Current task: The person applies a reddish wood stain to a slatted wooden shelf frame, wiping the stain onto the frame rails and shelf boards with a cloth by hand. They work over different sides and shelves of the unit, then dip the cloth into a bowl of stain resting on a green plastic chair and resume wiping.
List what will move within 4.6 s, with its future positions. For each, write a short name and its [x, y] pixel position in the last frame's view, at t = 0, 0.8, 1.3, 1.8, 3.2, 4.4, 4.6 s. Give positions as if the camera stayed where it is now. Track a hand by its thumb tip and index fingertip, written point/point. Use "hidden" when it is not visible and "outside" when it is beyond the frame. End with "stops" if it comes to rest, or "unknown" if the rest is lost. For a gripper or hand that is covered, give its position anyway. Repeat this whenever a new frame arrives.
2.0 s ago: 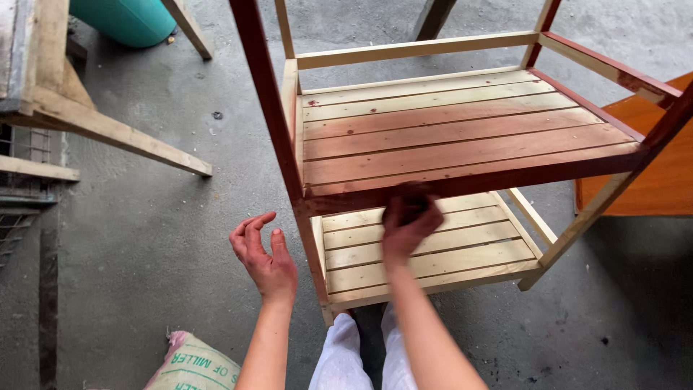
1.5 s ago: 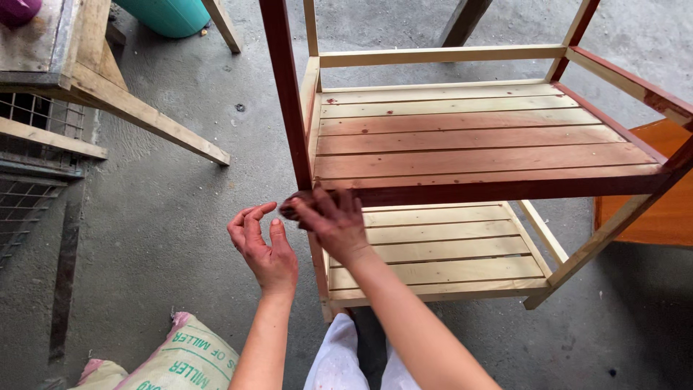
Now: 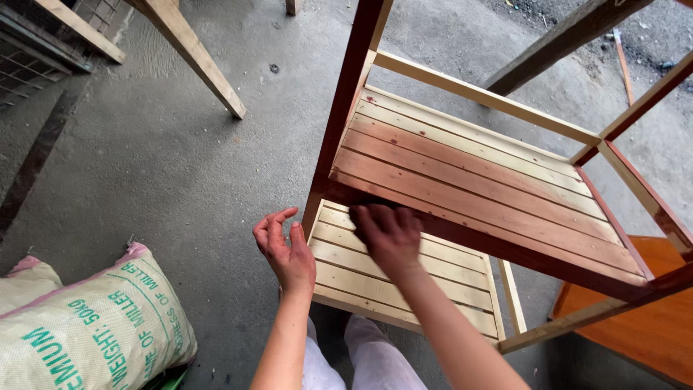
dark red stained cloth: [366, 217] [313, 182] [350, 207] [350, 200] [404, 196] [522, 252] [411, 211]
left hand: [297, 224]/[296, 212] [297, 211]/[285, 194] [273, 232]/[268, 220] [294, 226]/[289, 212] [306, 211]/[298, 193] [368, 206]/[380, 189] [406, 204]/[417, 193]
right hand: [359, 227]/[362, 208] [315, 196]/[311, 176] [344, 208]/[345, 198] [352, 210]/[343, 195] [395, 198]/[399, 184] [514, 239]/[513, 247] [406, 215]/[411, 213]

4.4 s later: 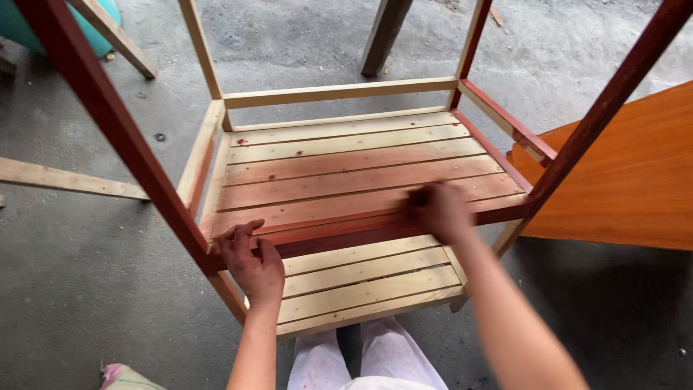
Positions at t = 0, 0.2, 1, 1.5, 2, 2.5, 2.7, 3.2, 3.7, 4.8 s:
dark red stained cloth: [420, 206] [306, 222] [476, 189] [483, 181] [351, 211] [441, 207] [464, 196] [437, 204] [452, 203] [481, 142]
left hand: [260, 239]/[261, 221] [290, 223]/[292, 210] [390, 207]/[388, 196] [391, 211]/[387, 198] [330, 197]/[327, 185] [430, 193]/[450, 195] [479, 199]/[467, 176] [476, 217]/[496, 207] [490, 225]/[510, 219] [484, 140]/[472, 123]
right hand: [408, 199]/[413, 205] [303, 228]/[307, 223] [464, 202]/[480, 179] [482, 193]/[483, 173] [346, 219]/[350, 198] [446, 192]/[460, 179] [498, 208]/[514, 198] [540, 229]/[543, 218] [542, 214]/[544, 204] [630, 104]/[577, 112]

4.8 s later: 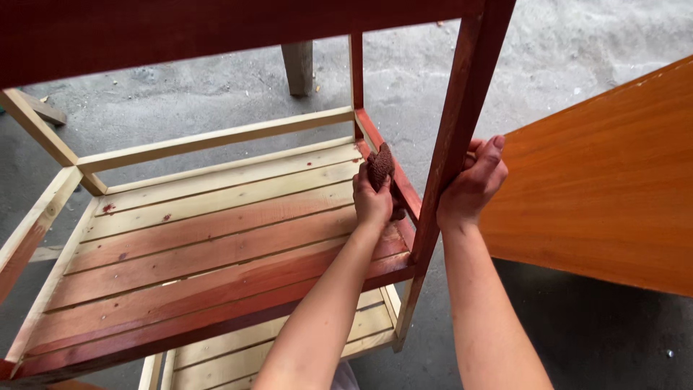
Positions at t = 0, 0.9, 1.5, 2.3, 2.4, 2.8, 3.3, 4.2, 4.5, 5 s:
dark red stained cloth: [384, 175] [377, 148] [394, 164] [393, 167] [383, 155] [362, 124] [378, 148] [361, 168] [365, 151] [361, 134]
left hand: [387, 173]/[373, 156] [379, 146]/[367, 125] [397, 165]/[383, 146] [394, 173]/[377, 148] [386, 154]/[370, 134] [364, 122]/[351, 105] [378, 146]/[367, 129] [368, 131]/[352, 124] [361, 141]/[351, 129] [364, 133]/[354, 120]
right hand: [504, 143]/[455, 151] [518, 146]/[463, 158] [538, 141]/[485, 146] [526, 146]/[476, 151] [527, 148]/[476, 154] [540, 154]/[492, 158] [385, 172]/[379, 147] [393, 176]/[400, 159] stops

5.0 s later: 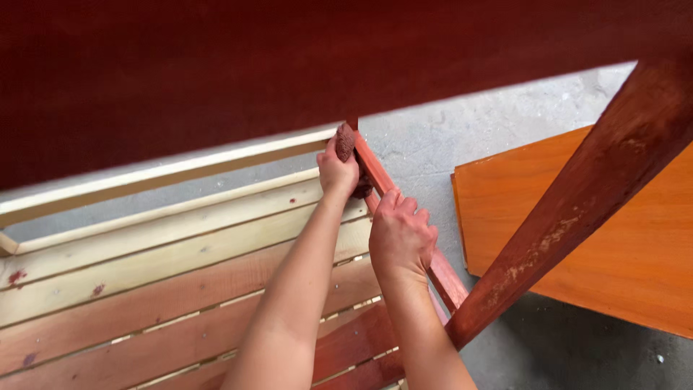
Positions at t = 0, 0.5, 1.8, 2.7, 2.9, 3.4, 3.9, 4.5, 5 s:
dark red stained cloth: [349, 154] [333, 171] [434, 288] [374, 314] [335, 316] [129, 356] [226, 311] [374, 256] [376, 255]
left hand: [352, 154]/[339, 138] [334, 163]/[331, 148] [432, 299]/[442, 255] [244, 345]/[252, 300] outside/[61, 366] outside/[15, 372] [69, 386]/[42, 354] [135, 374]/[112, 341] [237, 338]/[221, 306]
right hand: [393, 212]/[399, 194] [396, 210]/[401, 193] [459, 370]/[451, 345] [355, 342]/[378, 273] [317, 335]/[341, 296] [132, 383]/[140, 331] [219, 336]/[225, 307] [368, 268]/[380, 247] [366, 269]/[377, 241]

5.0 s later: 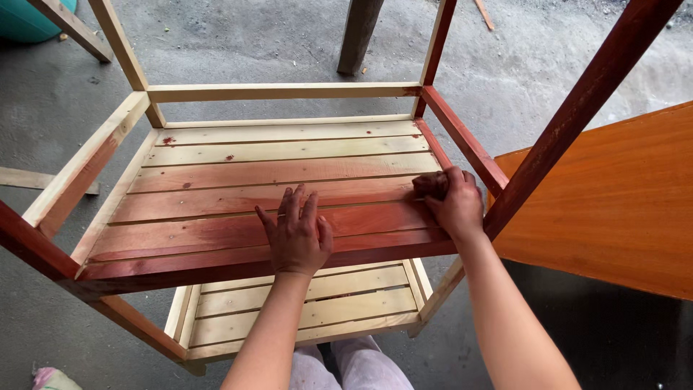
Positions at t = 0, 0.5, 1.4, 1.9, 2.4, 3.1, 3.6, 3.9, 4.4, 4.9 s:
dark red stained cloth: [431, 186] [429, 215] [435, 228] [421, 229] [422, 233] [389, 228] [418, 206] [355, 215] [121, 220] [231, 216]
left hand: [319, 220]/[312, 195] [309, 221]/[305, 196] [304, 222]/[303, 200] [306, 226]/[308, 203] [302, 228]/[304, 206] [302, 227]/[304, 205] [313, 217]/[312, 196] [230, 233]/[231, 206] [118, 268]/[113, 261] [70, 241]/[63, 238]
right hand: [420, 198]/[435, 175] [428, 232]/[443, 201] [430, 249]/[450, 217] [420, 248]/[438, 214] [428, 249]/[444, 219] [390, 241]/[409, 212] [418, 221]/[428, 192] [339, 229]/[349, 201] [141, 233]/[118, 210] [227, 225]/[213, 210]

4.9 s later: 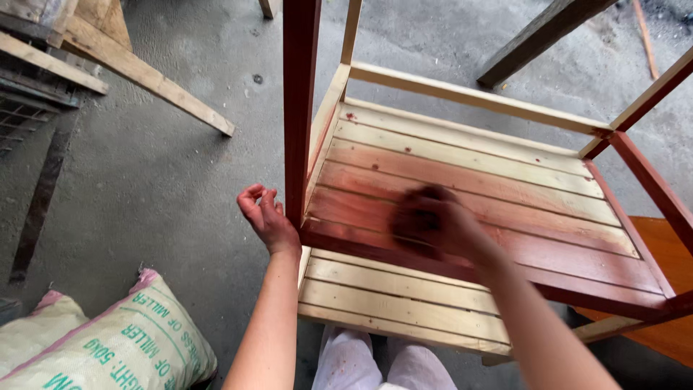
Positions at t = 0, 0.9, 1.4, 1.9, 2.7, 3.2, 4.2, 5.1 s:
dark red stained cloth: [418, 217] [388, 203] [435, 192] [392, 178] [520, 212] [442, 194] [502, 239] [463, 178]
left hand: [267, 193]/[260, 188] [276, 187]/[274, 177] [354, 208]/[351, 199] [359, 210]/[350, 192] [356, 207]/[354, 183] [342, 204]/[342, 168] [337, 202]/[340, 170] [347, 202]/[333, 167]
right hand: [410, 223]/[403, 206] [387, 205]/[384, 192] [430, 205]/[426, 190] [392, 192]/[389, 170] [510, 223]/[512, 201] [437, 203]/[442, 183] [513, 236]/[509, 220] [453, 186]/[456, 171]

